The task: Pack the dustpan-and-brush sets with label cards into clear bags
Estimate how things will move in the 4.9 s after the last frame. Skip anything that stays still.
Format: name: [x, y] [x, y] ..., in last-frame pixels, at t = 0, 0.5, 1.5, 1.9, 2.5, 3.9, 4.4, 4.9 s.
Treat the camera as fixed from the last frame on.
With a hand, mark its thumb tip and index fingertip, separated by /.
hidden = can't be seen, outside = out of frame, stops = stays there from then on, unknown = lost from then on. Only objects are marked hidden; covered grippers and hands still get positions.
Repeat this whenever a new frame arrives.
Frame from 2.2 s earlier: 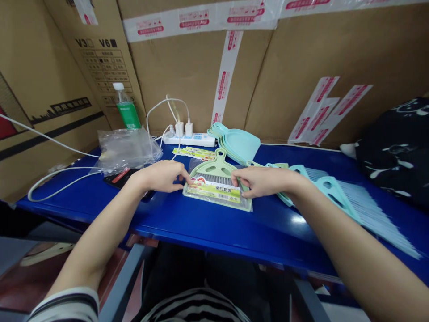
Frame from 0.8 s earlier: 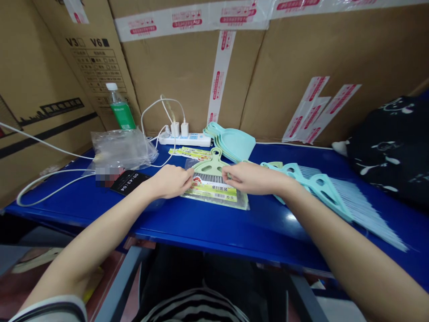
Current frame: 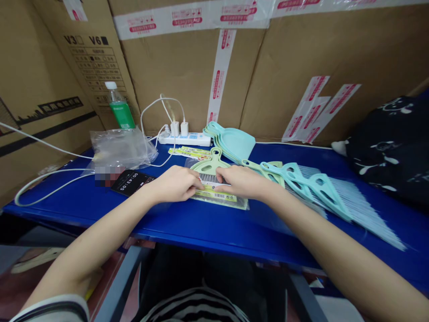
left hand: [191, 187]/[201, 193] [182, 179]/[184, 187] [184, 182]/[189, 179] [183, 181]/[188, 180] [191, 184]/[189, 184] [200, 184]/[189, 178] [210, 184]/[186, 172] [201, 183]/[185, 172]
right hand: [216, 188]/[219, 184] [238, 194]/[233, 187] [245, 197]/[229, 192] [244, 194]/[229, 191] [244, 188]/[233, 188] [225, 189]/[231, 183] [215, 187]/[227, 185] [225, 191]/[229, 187]

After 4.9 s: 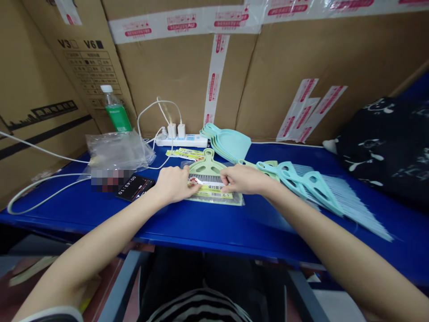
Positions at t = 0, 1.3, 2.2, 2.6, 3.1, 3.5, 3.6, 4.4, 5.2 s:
bagged green dustpan-and-brush set: [210, 180] [219, 184] [218, 190] [213, 183] [208, 176] [230, 158] [241, 150] hidden [289, 153]
light blue hand brush: [290, 175] [290, 175] [290, 175] [290, 175] [290, 175] [290, 175] [290, 175] [295, 181] [283, 189]
light green hand brush: [269, 170] [269, 170] [269, 170] [269, 170] [269, 170] [269, 170] [269, 170] [278, 191] [263, 198]
left hand: [200, 184]/[183, 174] [203, 211]/[207, 209] [214, 225]/[214, 225] [219, 219]/[223, 224] [217, 209]/[219, 212] [221, 204]/[218, 205] [225, 203]/[228, 202] [306, 187]/[300, 172] [287, 197]/[288, 181]
right hand: [224, 191]/[227, 188] [243, 172]/[232, 171] [229, 179]/[218, 169] [222, 164]/[218, 152] [216, 183]/[210, 167] [238, 164]/[238, 147] [248, 156]/[248, 139] unknown

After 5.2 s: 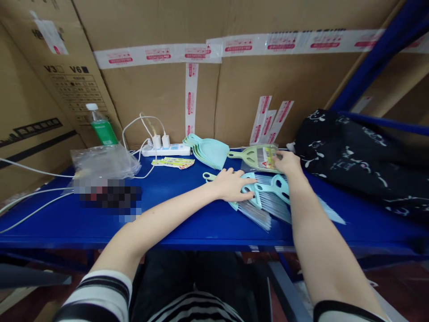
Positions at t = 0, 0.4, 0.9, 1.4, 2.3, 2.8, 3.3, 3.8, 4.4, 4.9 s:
light blue dustpan: [212, 151] [212, 151] [212, 151] [212, 151] [218, 152] [217, 153] [195, 156] [184, 173] [184, 187] [188, 191]
light blue hand brush: [251, 188] [251, 189] [250, 189] [250, 189] [250, 189] [250, 189] [256, 196] [249, 201] [252, 202] [256, 202]
light blue hand brush: [282, 188] [282, 188] [282, 188] [282, 188] [282, 188] [286, 194] [271, 178] [262, 185] stops
light green hand brush: [233, 197] [233, 198] [232, 199] [230, 189] stops
left hand: [253, 194]/[255, 181] [253, 194]/[255, 181] [254, 194]/[254, 181] [240, 174]/[240, 172] [210, 162]/[214, 165] [210, 161]/[216, 165] [192, 168]/[195, 172] [181, 191]/[187, 194] [184, 208]/[188, 213] [186, 215]/[195, 220]
right hand: [262, 157]/[261, 155] [251, 163]/[254, 159] [244, 167]/[244, 160] [249, 167]/[243, 169] [262, 193]/[260, 186] [255, 185]/[256, 182] [227, 188]/[218, 185] [222, 202]/[208, 183] [217, 197]/[212, 184] [229, 194]/[215, 187]

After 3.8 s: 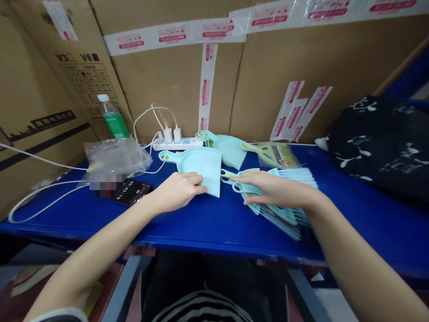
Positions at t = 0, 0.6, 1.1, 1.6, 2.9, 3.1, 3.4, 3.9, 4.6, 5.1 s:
light blue dustpan: [200, 169] [200, 186] [205, 190] [218, 191] [216, 198] stops
light blue hand brush: [274, 204] [276, 205] [280, 205] [285, 198] [210, 192] [209, 191] [207, 191] [207, 191] [208, 192] [207, 195]
light blue hand brush: [278, 177] [278, 177] [278, 177] [278, 177] [278, 177] [278, 177] [278, 177] [278, 177] [278, 177] [295, 182]
light green hand brush: [251, 194] [251, 194] [251, 194] [251, 194] [251, 194] [251, 194] [251, 194] [251, 194] [251, 194] [275, 193]
left hand: [195, 189]/[201, 192] [198, 207]/[203, 213] [201, 215]/[211, 221] [223, 220]/[226, 221] [193, 172]/[193, 181] [191, 173]/[193, 182] [196, 177]/[190, 185] [197, 181]/[192, 186] [197, 185]/[193, 186] [197, 188]/[192, 189]
right hand: [242, 203]/[225, 180] [235, 197]/[228, 182] [248, 194]/[231, 185] [249, 189]/[235, 174] [193, 188]/[192, 179] [209, 196]/[203, 179] [209, 202]/[201, 179] [207, 211]/[201, 178] [208, 213]/[198, 180] [236, 173]/[232, 168]

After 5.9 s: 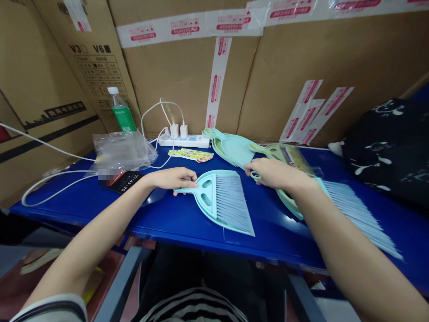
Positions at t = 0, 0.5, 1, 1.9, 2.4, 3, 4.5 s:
light blue hand brush: [318, 190] [324, 193] [327, 200] stops
light green hand brush: [290, 199] [291, 198] [294, 183] stops
yellow printed label card: [191, 155] [191, 155] [191, 155] [204, 162] [224, 172] [230, 191] [235, 198]
right hand: [260, 181]/[248, 179] [265, 178]/[253, 178] [220, 159]/[219, 161] [217, 166]/[216, 171] [229, 181]/[234, 189] [224, 200]/[216, 178] [225, 200]/[221, 178]

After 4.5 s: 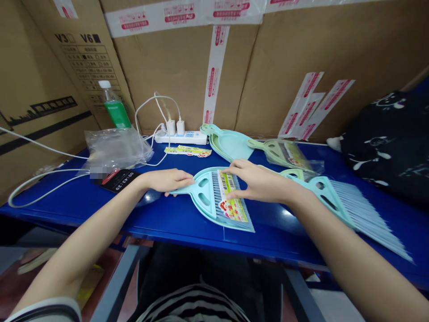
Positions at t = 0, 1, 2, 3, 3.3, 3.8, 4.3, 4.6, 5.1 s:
light blue dustpan: [220, 198] [219, 201] [221, 201] [222, 197] [221, 198] [221, 198] [223, 196] [232, 192] [243, 189]
light blue hand brush: [208, 192] [207, 195] [209, 193] [210, 191] [209, 191] [210, 191] [212, 188] [220, 182] [229, 179]
yellow printed label card: [233, 196] [232, 198] [232, 199] [235, 197] [235, 197] [234, 197] [236, 195] [245, 190] [255, 187]
clear plastic bag: hidden hidden [121, 149] [114, 150] [113, 149] [116, 151] [130, 153] [139, 158] [149, 173]
left hand: [198, 185]/[184, 192] [197, 184]/[184, 191] [199, 184]/[186, 192] [160, 148]/[159, 144] [156, 154]/[154, 150] [159, 151]/[153, 152] [171, 161]/[177, 162] [179, 174]/[184, 176] [181, 187]/[192, 179]
right hand: [222, 198]/[218, 175] [229, 170]/[221, 172] [225, 167]/[221, 173] [229, 166]/[226, 173] [230, 171]/[224, 175] [233, 172]/[227, 176] [235, 167]/[232, 174] [241, 159]/[243, 169] [249, 154]/[253, 164]

